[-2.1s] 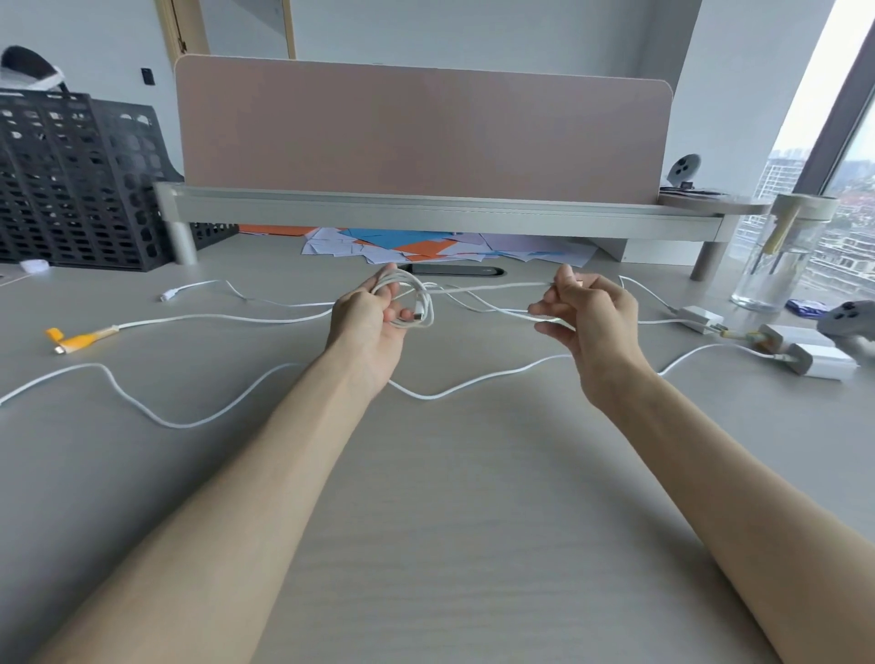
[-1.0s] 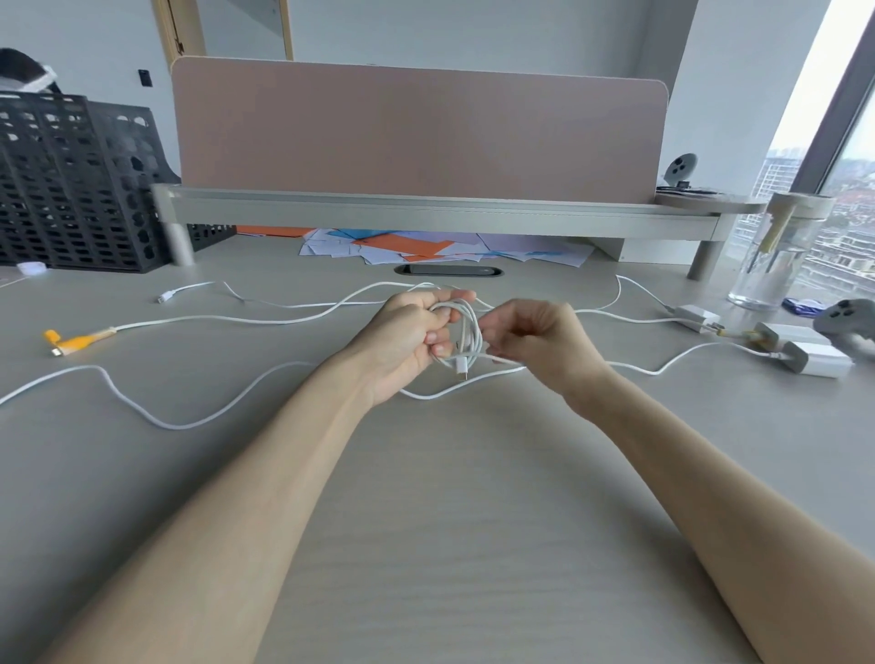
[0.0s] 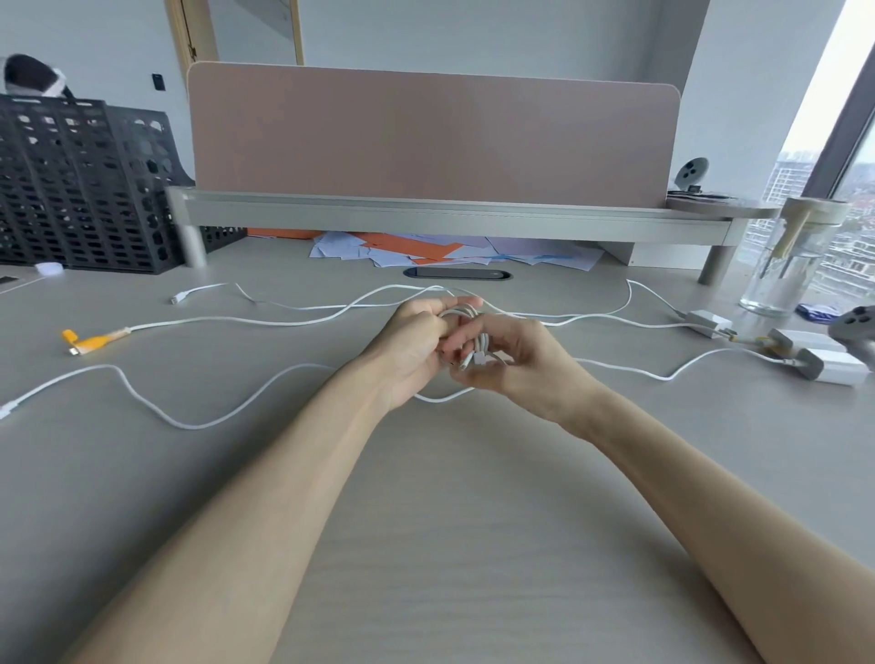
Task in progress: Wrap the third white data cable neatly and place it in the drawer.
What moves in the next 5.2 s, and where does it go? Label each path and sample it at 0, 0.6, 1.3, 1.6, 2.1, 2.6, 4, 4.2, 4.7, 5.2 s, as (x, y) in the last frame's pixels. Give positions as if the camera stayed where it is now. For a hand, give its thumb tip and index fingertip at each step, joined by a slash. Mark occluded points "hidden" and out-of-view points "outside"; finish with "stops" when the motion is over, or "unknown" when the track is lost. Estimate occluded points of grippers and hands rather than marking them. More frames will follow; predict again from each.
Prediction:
white data cable: (470, 338) (471, 357) (460, 344) (455, 346) (447, 350) (439, 351) (441, 344) (441, 347) (457, 342) (464, 341)
left hand: (452, 335)/(483, 310) (456, 340)/(490, 327) (432, 333)/(467, 315) (428, 335)/(466, 320) (431, 338)/(462, 328) (430, 338)/(458, 328) (423, 329)/(454, 317) (425, 332)/(456, 321) (440, 332)/(473, 319) (450, 325)/(459, 302)
right hand: (457, 372)/(445, 357) (494, 302)/(481, 332) (482, 373)/(489, 348) (477, 373)/(481, 356) (467, 362)/(485, 362) (468, 359)/(480, 366) (458, 359)/(512, 359) (469, 346)/(530, 355) (500, 341)/(517, 327) (490, 355)/(477, 337)

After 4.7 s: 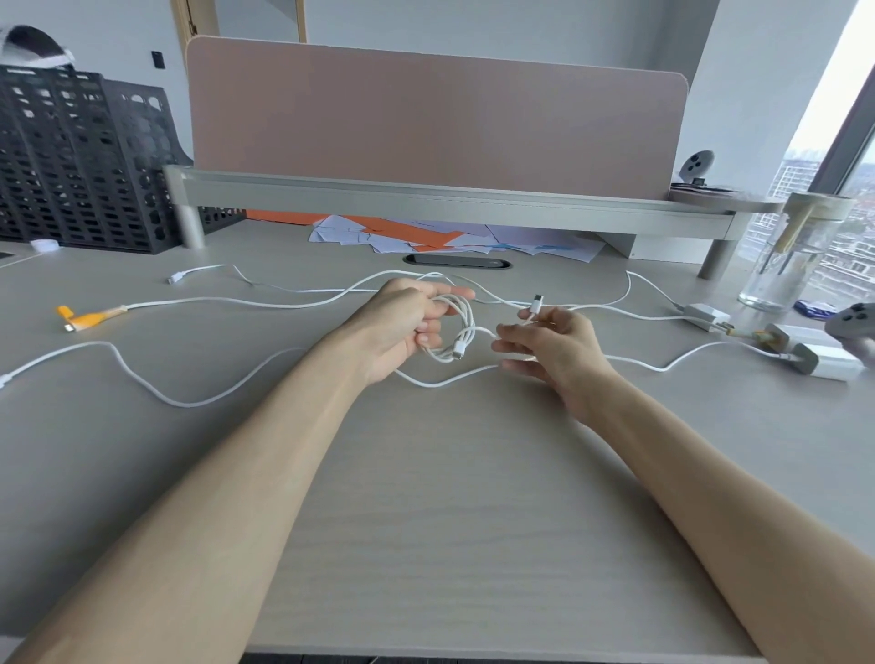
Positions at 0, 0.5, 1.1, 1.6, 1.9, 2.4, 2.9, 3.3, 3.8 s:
left hand: (437, 317)/(471, 304) (447, 310)/(457, 287) (439, 317)/(455, 292) (433, 314)/(449, 294) (441, 310)/(449, 294) (431, 313)/(442, 297) (440, 305)/(450, 291) stops
right hand: (497, 328)/(515, 315) (487, 341)/(474, 323) (480, 343)/(517, 305) (447, 338)/(447, 326) (456, 334)/(450, 342) (469, 317)/(471, 324) (483, 310)/(472, 327) (476, 299)/(465, 316) (476, 336)/(499, 299)

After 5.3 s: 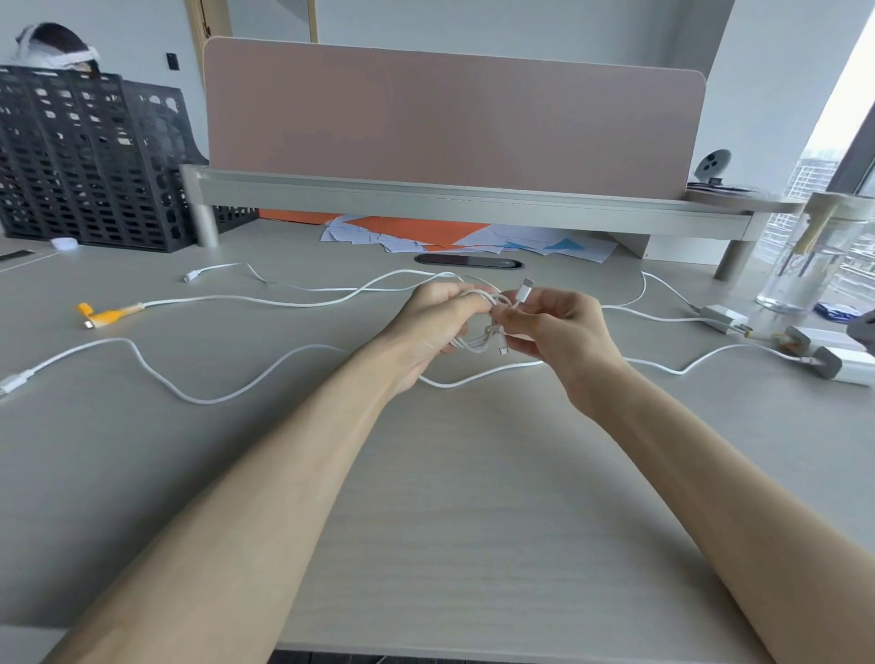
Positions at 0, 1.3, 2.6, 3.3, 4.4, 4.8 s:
white data cable: (480, 323) (474, 326) (468, 324) (468, 328) (515, 330) outside
left hand: (495, 300)/(507, 300) (479, 306)/(494, 305) (474, 297)/(492, 302) (477, 303)/(489, 307) (520, 309)/(530, 315) (848, 374)/(834, 375)
right hand: (492, 313)/(497, 312) (494, 315)/(492, 343) (494, 304)/(493, 325) (482, 323)/(491, 320) (529, 302)/(513, 325) outside/(874, 388)

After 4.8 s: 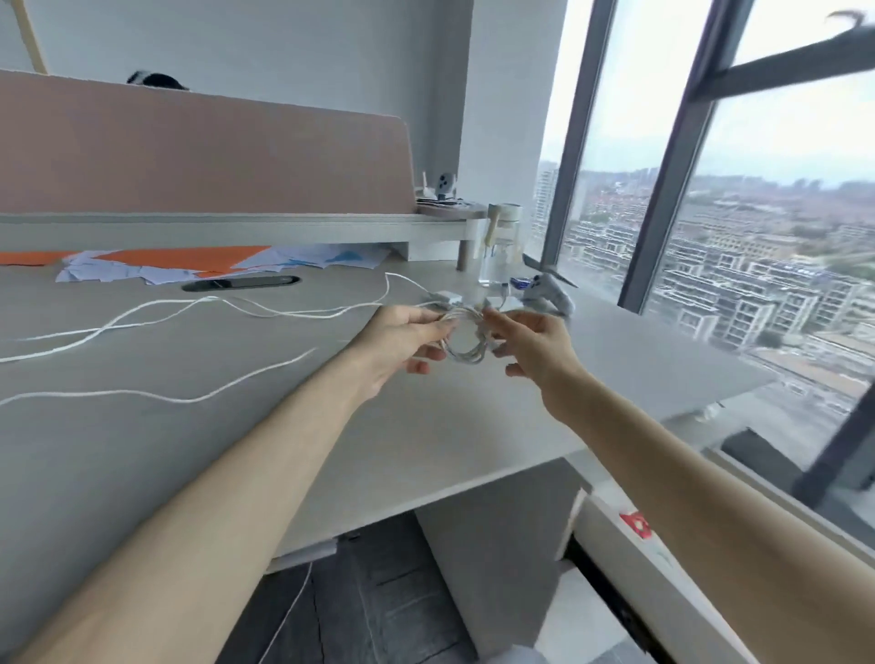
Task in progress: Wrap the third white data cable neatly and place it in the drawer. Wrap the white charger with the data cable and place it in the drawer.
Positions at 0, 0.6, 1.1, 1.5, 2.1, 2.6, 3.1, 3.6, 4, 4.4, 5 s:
white data cable: (466, 335) (818, 521) (755, 554) (748, 559) (814, 586) hidden hidden hidden hidden hidden hidden
white charger with attached cable: (522, 318) (522, 318) (522, 318) (522, 318) (522, 318) (522, 318) (522, 318) (445, 327) (380, 334) (312, 342) (297, 333)
left hand: (461, 324)/(461, 326) (787, 496)/(777, 492) (723, 529)/(730, 530) (718, 525)/(731, 527) (771, 431)/(777, 470) (448, 320)/(453, 341) (353, 351)/(359, 334) (205, 341)/(223, 334) (243, 351)/(260, 301) (239, 327)/(253, 317) (242, 318)/(244, 344)
right hand: (486, 308)/(480, 329) (847, 507)/(830, 524) (782, 556)/(778, 563) (777, 569)/(770, 576) (869, 456)/(840, 462) (533, 321)/(505, 341) (391, 348)/(396, 354) (379, 348)/(389, 322) (334, 349)/(332, 340) (277, 298)/(269, 331) (268, 315)/(258, 331)

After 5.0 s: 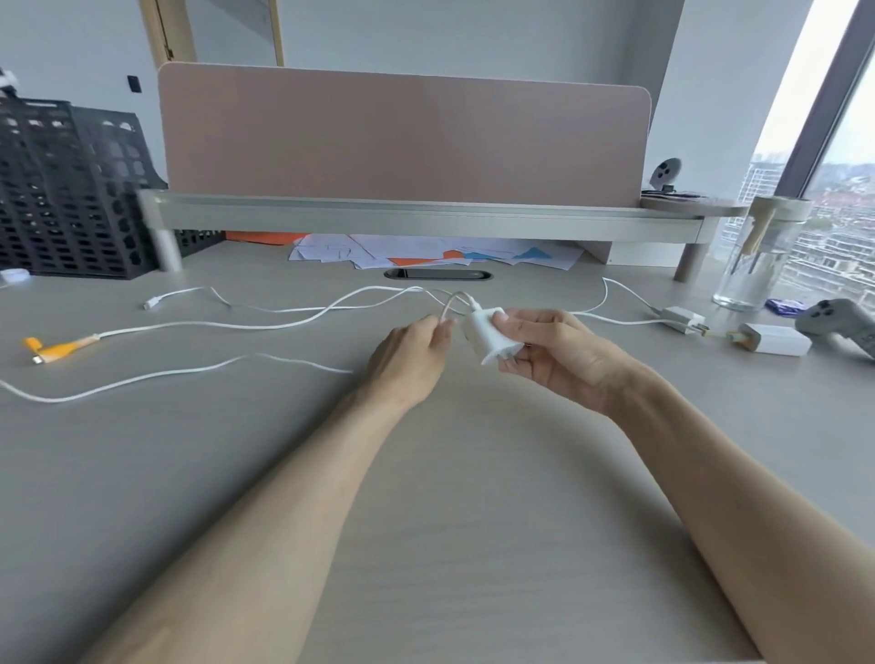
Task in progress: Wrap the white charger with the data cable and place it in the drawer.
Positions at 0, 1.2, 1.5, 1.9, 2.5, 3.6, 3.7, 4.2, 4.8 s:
white charger with attached cable: (489, 335) (505, 327) (487, 347) (492, 345) (490, 355) (518, 317) (508, 326) (483, 331) (482, 348)
left hand: (452, 316)/(446, 344) (488, 313)/(462, 324) (467, 316)/(454, 321) (444, 311)/(459, 311) (448, 310)/(461, 313) (489, 341)/(494, 347) (487, 345)/(475, 355) (445, 334)/(456, 340) (462, 328)/(456, 343)
right hand: (493, 319)/(474, 334) (508, 335)/(509, 307) (505, 355)/(482, 326) (504, 350)/(488, 331) (507, 355)/(479, 334) (526, 325)/(530, 304) (516, 333)/(517, 312) (508, 341)/(491, 328) (493, 349)/(490, 335)

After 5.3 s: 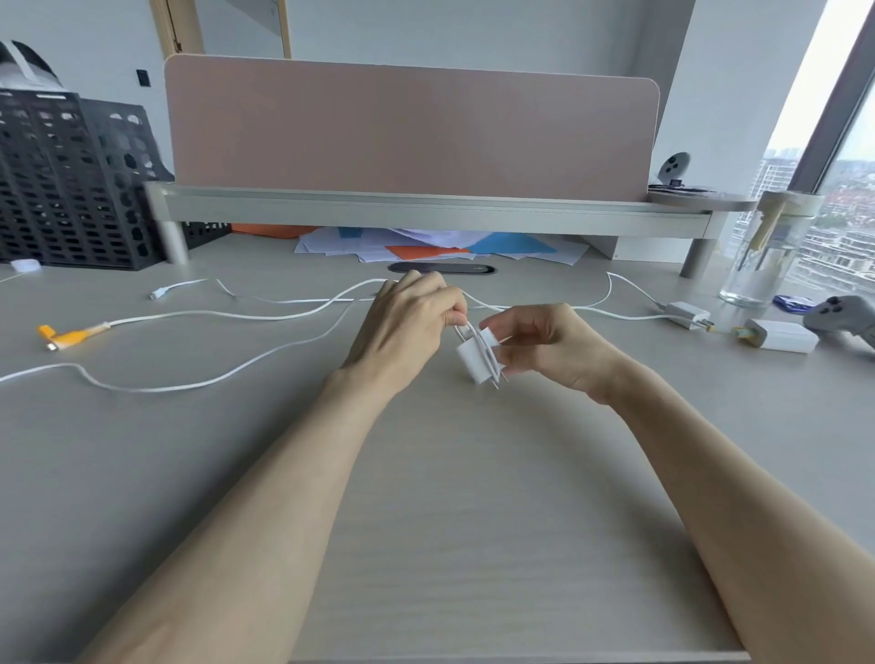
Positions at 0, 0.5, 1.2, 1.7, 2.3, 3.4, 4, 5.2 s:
white charger with attached cable: (480, 355) (496, 361) (504, 297) (498, 325) (490, 357) (529, 275) (490, 337) (516, 279)
left hand: (458, 314)/(455, 318) (455, 346)/(464, 350) (480, 344)/(483, 351) (479, 310)/(469, 319) (463, 323)/(468, 335) (493, 333)/(489, 336) (468, 296)/(466, 303) (487, 321)/(495, 316)
right hand: (500, 357)/(481, 341) (513, 356)/(487, 333) (515, 307)/(559, 301) (518, 332)/(533, 322) (515, 349)/(529, 348) (540, 291)/(547, 260) (520, 341)/(482, 312) (532, 301)/(562, 286)

